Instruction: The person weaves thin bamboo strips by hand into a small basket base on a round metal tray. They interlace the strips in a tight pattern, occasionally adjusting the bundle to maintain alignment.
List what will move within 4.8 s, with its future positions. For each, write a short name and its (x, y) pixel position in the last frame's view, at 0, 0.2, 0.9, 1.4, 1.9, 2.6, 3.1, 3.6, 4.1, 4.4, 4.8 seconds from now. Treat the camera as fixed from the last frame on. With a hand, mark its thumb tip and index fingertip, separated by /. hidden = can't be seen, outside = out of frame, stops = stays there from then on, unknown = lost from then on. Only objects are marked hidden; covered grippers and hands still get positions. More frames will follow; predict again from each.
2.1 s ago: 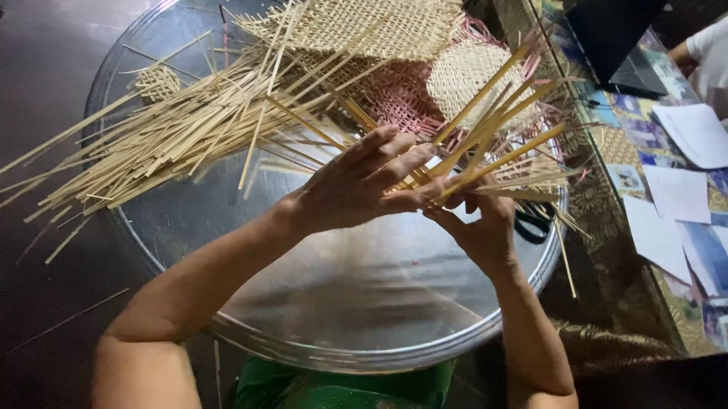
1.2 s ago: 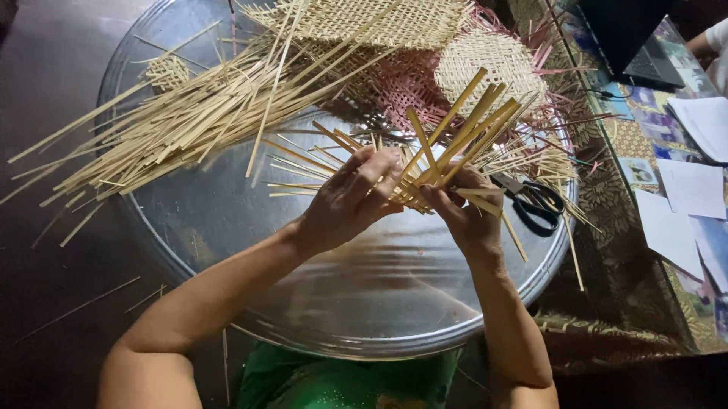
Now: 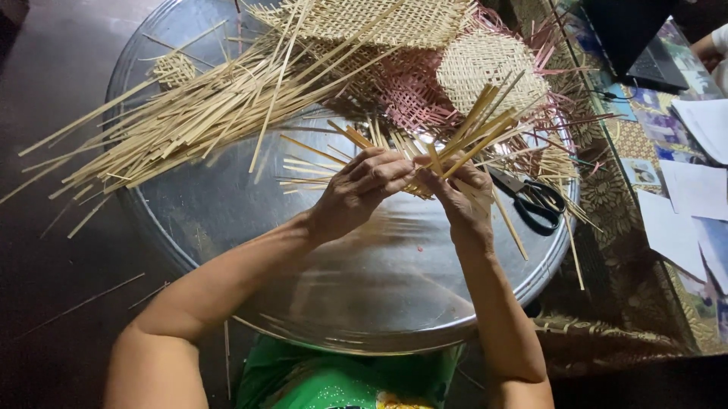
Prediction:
partly woven bamboo basket base: (417, 176) (423, 176) (400, 164) (414, 166) (417, 177) (413, 176) (407, 179) (401, 182) (387, 175) (381, 170) (381, 168)
left hand: (400, 184)/(417, 177) (394, 202)/(421, 189) (405, 188)/(370, 152) (402, 198)/(391, 161) (411, 184)/(414, 173) (405, 181)/(411, 177) (397, 179)/(402, 178) (400, 183)/(401, 181) (377, 169)/(375, 175) (372, 159)/(374, 165) (372, 160)/(372, 164)
right hand: (415, 170)/(419, 161) (425, 167)/(429, 167) (424, 149)/(423, 151) (436, 149)/(447, 141) (420, 159)/(426, 169) (413, 160)/(418, 174) (409, 163)/(413, 175) (396, 176)/(410, 173) (407, 174)/(404, 166) (427, 157)/(423, 151) (418, 158)/(409, 152)

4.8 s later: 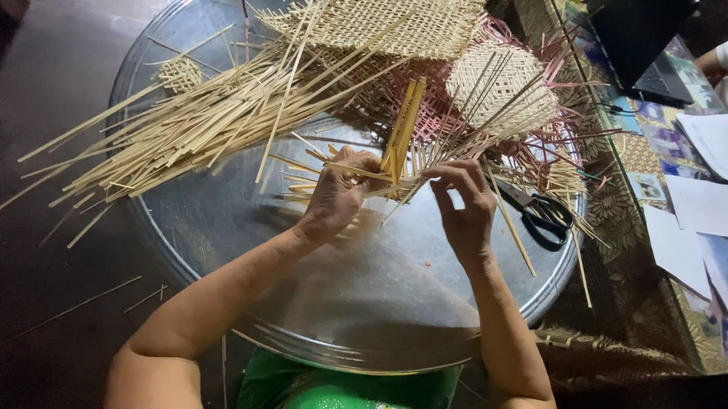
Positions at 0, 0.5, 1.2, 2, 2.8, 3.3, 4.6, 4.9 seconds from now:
partly woven bamboo basket base: (397, 185) (400, 191) (405, 194) stops
left hand: (388, 177)/(388, 182) (394, 182)/(396, 186) (399, 187)/(401, 188) (405, 185)/(402, 192) (409, 189)/(403, 184) (403, 182)/(400, 186) (410, 187)/(402, 191) (411, 187)/(409, 192)
right hand: (435, 176)/(427, 171) (411, 197)/(411, 186) (422, 191)/(422, 188) (415, 220)/(423, 204) (416, 177)/(417, 173) (417, 193)/(422, 185) (430, 176)/(426, 184) (422, 171)/(427, 181)

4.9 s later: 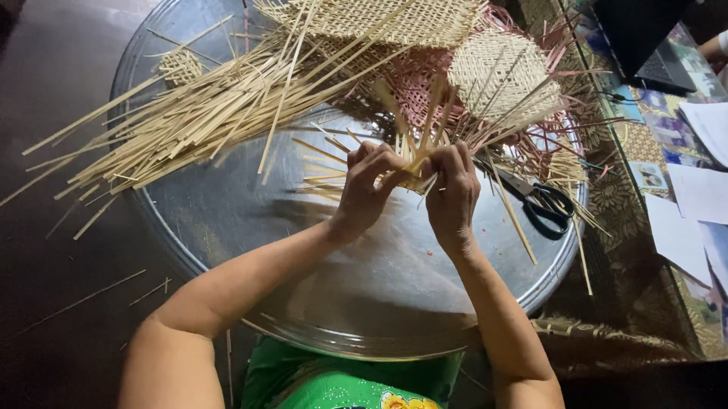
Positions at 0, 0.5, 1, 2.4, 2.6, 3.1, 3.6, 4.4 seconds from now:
partly woven bamboo basket base: (414, 178) (409, 174) (411, 178) (404, 173) (404, 177) (398, 181) (403, 202) (396, 190)
left hand: (414, 172)/(412, 176) (404, 169)/(399, 160) (414, 173)/(414, 175) (398, 166)/(389, 172) (401, 171)/(395, 174) (394, 179)/(385, 182) (405, 206)/(396, 208) (396, 205)/(396, 199)
right hand: (424, 155)/(430, 165) (416, 169)/(414, 164) (401, 174)/(416, 151) (441, 172)/(452, 136) (430, 172)/(430, 144) (419, 176)/(414, 168) (408, 215)/(415, 211) (417, 230)/(425, 218)

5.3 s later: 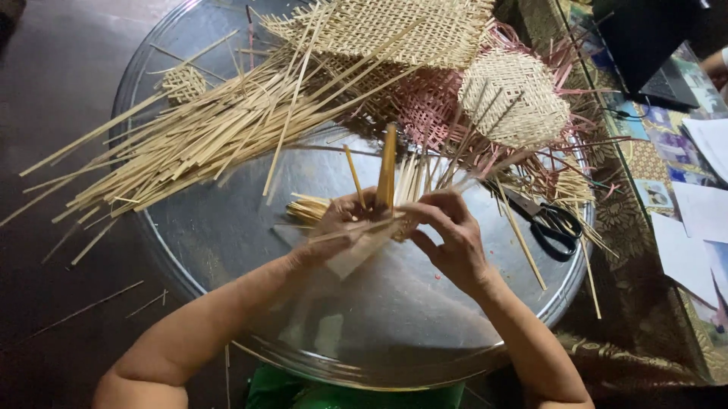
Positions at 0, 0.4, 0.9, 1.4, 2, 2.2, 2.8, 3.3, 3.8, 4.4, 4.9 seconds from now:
partly woven bamboo basket base: (395, 222) (397, 221) (394, 225) (391, 222) (399, 232) (401, 234) (404, 234) (407, 232) (403, 229) (404, 228) (409, 228)
left hand: (388, 214)/(388, 205) (390, 218)/(392, 208) (393, 225)/(393, 226) (391, 218)/(387, 222) (408, 227)/(400, 227) (406, 241)/(400, 225) (404, 230)/(395, 228) (411, 232)/(399, 231) (401, 219)/(403, 207) (398, 204)/(398, 183) (412, 225)/(412, 223)
right hand: (408, 221)/(403, 203) (403, 237)/(404, 204) (394, 241)/(408, 222) (401, 246)/(400, 211) (406, 233)/(407, 231) (412, 228)/(416, 228) (413, 233)/(414, 231) (419, 222)/(413, 226) (423, 224)/(420, 229) (429, 223)/(419, 224) (433, 216)/(422, 220)

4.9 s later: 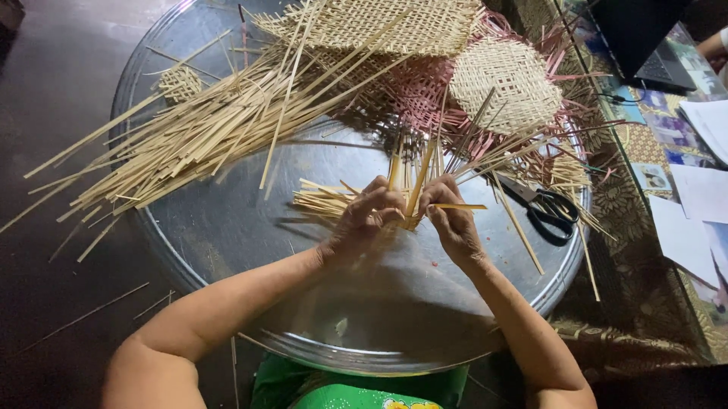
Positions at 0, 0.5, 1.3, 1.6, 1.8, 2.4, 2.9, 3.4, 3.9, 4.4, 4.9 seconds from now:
left hand: (409, 214)/(409, 212) (387, 194)/(392, 206) (390, 191)/(327, 132) (407, 205)/(414, 209) (398, 210)/(396, 215) (420, 210)/(417, 213) stops
right hand: (429, 205)/(419, 209) (419, 202)/(418, 201) (408, 205)/(433, 217) (409, 205)/(428, 216) (409, 204)/(424, 221) (420, 204)/(431, 213) (421, 206)/(430, 205) (459, 206)/(442, 185) (424, 200)/(438, 205) (434, 197)/(440, 199) (424, 207)/(434, 192)

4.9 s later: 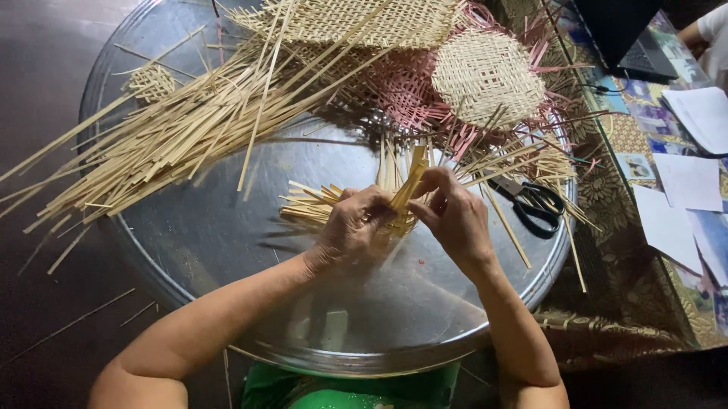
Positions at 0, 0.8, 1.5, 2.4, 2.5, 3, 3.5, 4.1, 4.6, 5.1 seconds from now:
left hand: (402, 215)/(397, 213) (395, 199)/(391, 194) (394, 192)/(380, 199) (412, 198)/(402, 198) (413, 199)/(403, 198) (412, 205)/(397, 203) (406, 209)/(393, 209) (409, 215)/(400, 215) (415, 220)/(408, 223) (404, 218)/(408, 221)
right hand: (410, 206)/(419, 191) (438, 194)/(449, 182) (393, 222)/(415, 203) (416, 225)/(424, 207) (420, 223)/(425, 207) (411, 219)/(426, 205) (413, 225)/(421, 213) (417, 227)/(423, 219) (411, 223)/(414, 195) (406, 214)/(419, 216)

